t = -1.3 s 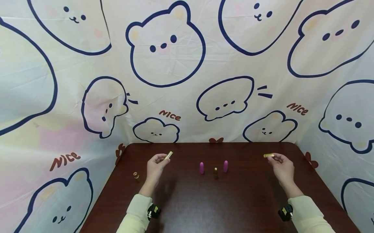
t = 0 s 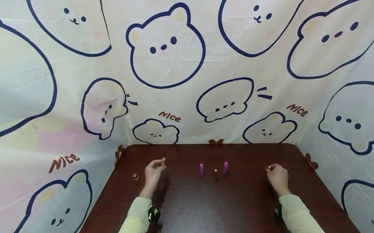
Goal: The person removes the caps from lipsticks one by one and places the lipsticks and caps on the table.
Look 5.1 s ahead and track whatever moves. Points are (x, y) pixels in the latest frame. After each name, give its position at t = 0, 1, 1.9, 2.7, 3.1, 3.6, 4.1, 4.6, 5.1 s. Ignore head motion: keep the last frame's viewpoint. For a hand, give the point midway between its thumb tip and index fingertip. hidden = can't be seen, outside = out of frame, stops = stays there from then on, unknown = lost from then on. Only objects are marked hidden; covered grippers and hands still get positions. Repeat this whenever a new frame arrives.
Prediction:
gold lipstick base: (163, 161) (156, 163) (151, 168) stops
left hand: (161, 164) (153, 166) (149, 170) stops
right hand: (265, 169) (265, 174) (264, 175) (265, 175) (264, 176) (264, 167) (246, 159) (229, 163) (222, 167)

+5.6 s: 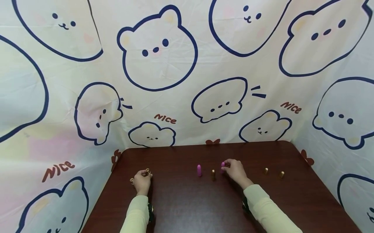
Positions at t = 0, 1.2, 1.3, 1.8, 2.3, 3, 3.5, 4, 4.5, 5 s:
pink lipstick base: (223, 170) (223, 163) (223, 162) (221, 158) (219, 157) (216, 154) (212, 152) (209, 150) (206, 150) (204, 150)
pink lipstick cap: (223, 164) (225, 158) (226, 157) (226, 154) (226, 152) (225, 150) (222, 150) (220, 149) (217, 148) (215, 149)
left hand: (145, 174) (144, 170) (144, 168) (148, 161) (156, 156) (170, 151) (179, 150) (186, 150) (194, 150) (199, 150)
right hand: (219, 166) (221, 160) (221, 159) (221, 155) (222, 154) (221, 151) (217, 150) (216, 149) (212, 149) (210, 149)

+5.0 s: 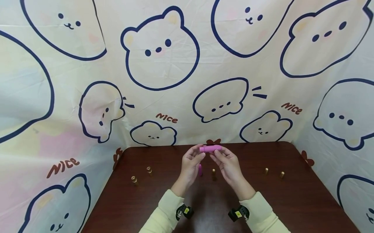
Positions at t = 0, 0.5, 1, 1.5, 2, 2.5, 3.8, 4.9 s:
pink lipstick base: (205, 150) (203, 150) (202, 151) (202, 151) (201, 152) (196, 151) (187, 154) (176, 157)
pink lipstick cap: (216, 148) (214, 148) (213, 149) (213, 149) (214, 150) (224, 147) (238, 148) (256, 155)
left hand: (200, 149) (201, 150) (200, 150) (200, 151) (200, 152) (192, 151) (183, 154) (174, 154)
right hand: (211, 148) (209, 149) (208, 150) (208, 150) (208, 151) (219, 147) (233, 149) (251, 155)

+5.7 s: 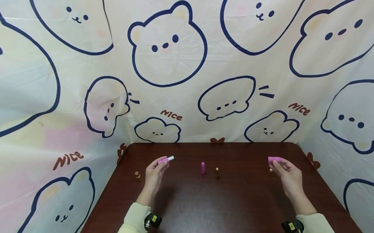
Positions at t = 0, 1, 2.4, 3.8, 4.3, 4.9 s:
pink lipstick base: (165, 160) (144, 163) (125, 172) (126, 178) stops
pink lipstick cap: (275, 159) (285, 167) (284, 175) (281, 179) stops
left hand: (164, 159) (141, 163) (123, 171) (124, 179) stops
right hand: (269, 160) (282, 168) (280, 177) (277, 181) stops

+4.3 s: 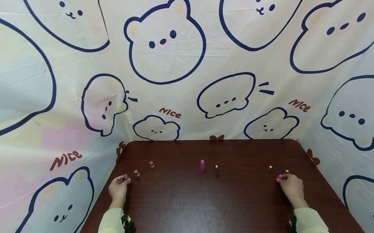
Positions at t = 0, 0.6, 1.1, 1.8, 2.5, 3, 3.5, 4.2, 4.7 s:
right hand: (276, 179) (277, 180) (278, 180) (269, 165) (231, 164) (219, 167) (212, 169) (212, 169) (215, 167)

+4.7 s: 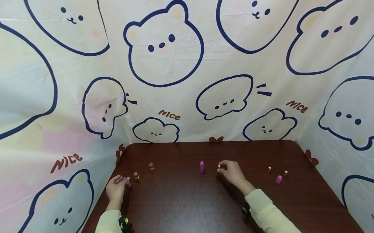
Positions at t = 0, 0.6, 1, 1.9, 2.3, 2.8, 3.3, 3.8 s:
gold capped lipstick: (219, 169) (221, 162) (222, 156) (224, 148) (223, 144) (221, 143) (218, 142) (216, 141)
left hand: (120, 177) (120, 169) (131, 159) (154, 149) (162, 146) (174, 144) (185, 143) (195, 143)
right hand: (214, 168) (217, 162) (221, 155) (225, 146) (225, 143) (222, 142) (219, 141) (217, 140)

